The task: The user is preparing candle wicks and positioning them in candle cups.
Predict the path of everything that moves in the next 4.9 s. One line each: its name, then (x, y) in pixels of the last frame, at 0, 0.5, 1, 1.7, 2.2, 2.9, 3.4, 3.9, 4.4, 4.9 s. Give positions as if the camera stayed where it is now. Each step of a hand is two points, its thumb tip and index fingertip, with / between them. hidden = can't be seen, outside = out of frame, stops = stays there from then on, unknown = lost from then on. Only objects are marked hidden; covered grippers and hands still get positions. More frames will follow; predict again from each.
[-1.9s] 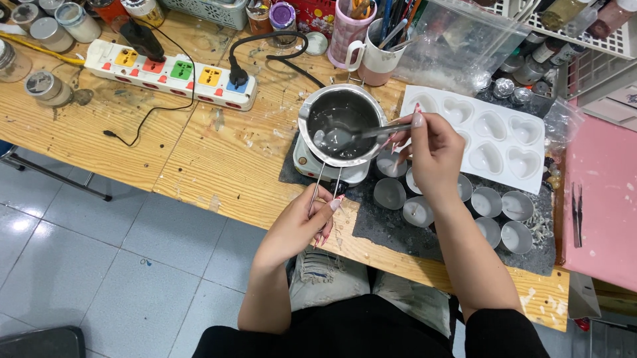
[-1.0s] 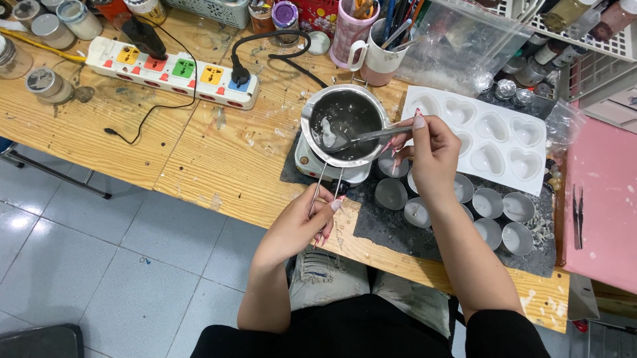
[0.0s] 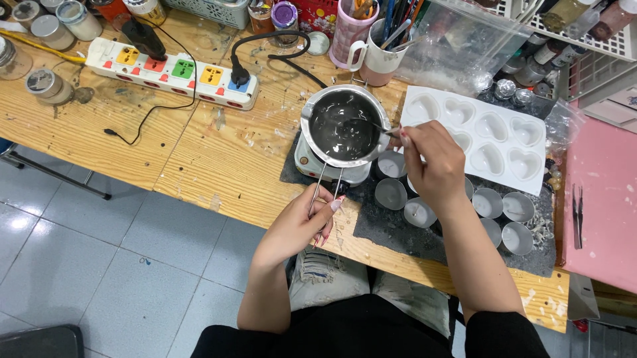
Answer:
metal spoon: (378, 128) (377, 136) (378, 133) (376, 144) (371, 150) (368, 158) (377, 138) (412, 142) (620, 224) (614, 223)
right hand: (402, 134)/(400, 131) (426, 111)/(409, 122) (432, 109)/(413, 120) (426, 138)/(412, 141) (416, 152)/(408, 154) (409, 167)/(402, 171) (434, 112)/(415, 123) (476, 125)/(456, 135) outside outside

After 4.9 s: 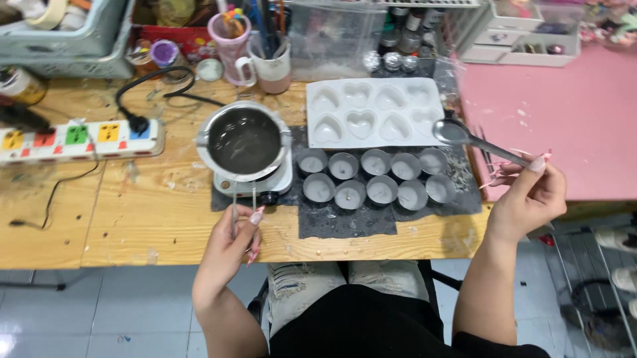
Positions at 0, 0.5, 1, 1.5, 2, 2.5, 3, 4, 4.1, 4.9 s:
metal spoon: (490, 147) (276, 142) (277, 157) (277, 157) (268, 143) (275, 156) (268, 153) (256, 174) (256, 173) (271, 161)
right hand: (541, 162)/(529, 160) (303, 147)/(297, 142) (304, 142)/(294, 148) (308, 136)/(300, 141) (290, 137)/(285, 135) (299, 135)/(293, 141) (306, 132)/(297, 139) (291, 182)/(288, 182) (292, 182)/(288, 183) (311, 146)/(303, 151)

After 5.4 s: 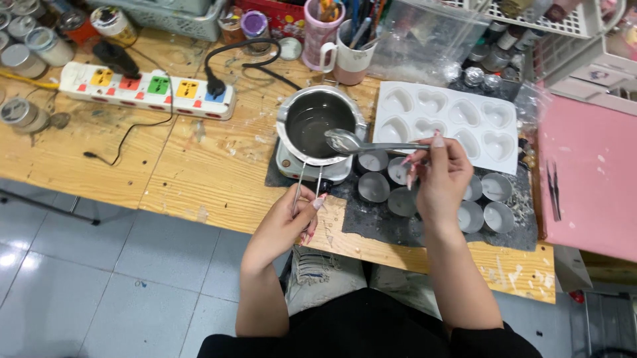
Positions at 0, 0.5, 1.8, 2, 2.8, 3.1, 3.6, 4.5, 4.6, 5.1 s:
metal spoon: (378, 146) (584, 206) (348, 150) (350, 147) (362, 136) (366, 126) (361, 128) (347, 140) (342, 138) (358, 115)
right hand: (440, 138)/(422, 144) outside/(625, 233) (373, 149)/(365, 150) (384, 140)/(370, 145) (408, 115)/(395, 125) (420, 105)/(406, 115) (411, 106)/(397, 115) (387, 128)/(372, 135) (389, 125)/(374, 134) (396, 117)/(385, 116)

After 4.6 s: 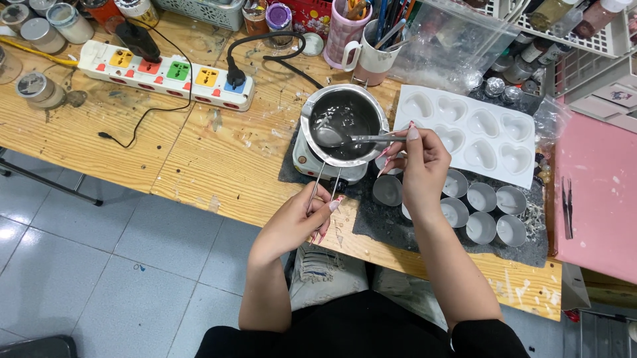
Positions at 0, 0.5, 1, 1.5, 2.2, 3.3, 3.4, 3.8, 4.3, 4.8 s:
metal spoon: (364, 138) (384, 116) (367, 136) (368, 147) (377, 140) (379, 127) (381, 138) (371, 150) (386, 129) (376, 149)
right hand: (414, 129)/(397, 136) (425, 121)/(412, 119) (392, 154)/(388, 148) (419, 143)/(401, 146) (404, 145)/(399, 145) (411, 139)/(406, 137) (408, 143)/(402, 141) (416, 138)/(401, 144) (440, 128)/(424, 129) (407, 151)/(397, 150)

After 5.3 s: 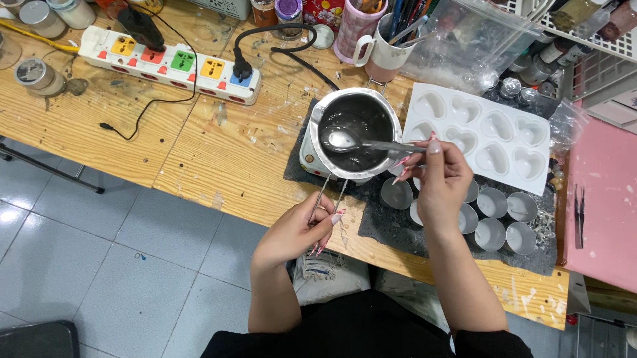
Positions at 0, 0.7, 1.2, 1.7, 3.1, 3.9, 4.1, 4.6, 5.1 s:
metal spoon: (380, 145) (375, 149) (384, 145) (381, 153) (380, 171) (413, 161) (469, 174) (607, 233) (547, 183)
right hand: (436, 145)/(418, 146) (408, 156)/(398, 152) (437, 153)/(423, 151) (421, 157)/(413, 159) (429, 193)/(423, 193) (479, 165)/(459, 167) (544, 188)/(520, 190) outside/(629, 259) (626, 228)/(590, 227)

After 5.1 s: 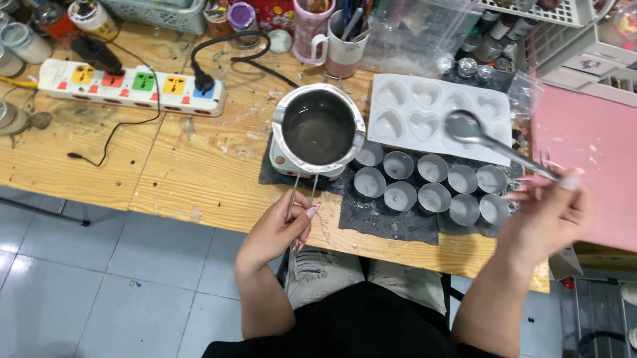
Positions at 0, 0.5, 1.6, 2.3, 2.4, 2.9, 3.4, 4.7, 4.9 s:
metal spoon: (503, 149) (346, 136) (344, 143) (343, 142) (348, 139) (353, 135) (347, 141) (345, 155) (353, 151)
right hand: (575, 179)/(546, 184) (376, 149)/(374, 146) (388, 142)/(379, 141) (390, 144)/(380, 142) (397, 142)/(387, 139) (382, 154)/(380, 150) (395, 129)/(382, 135) (392, 164)/(385, 164) (411, 144)/(395, 148)

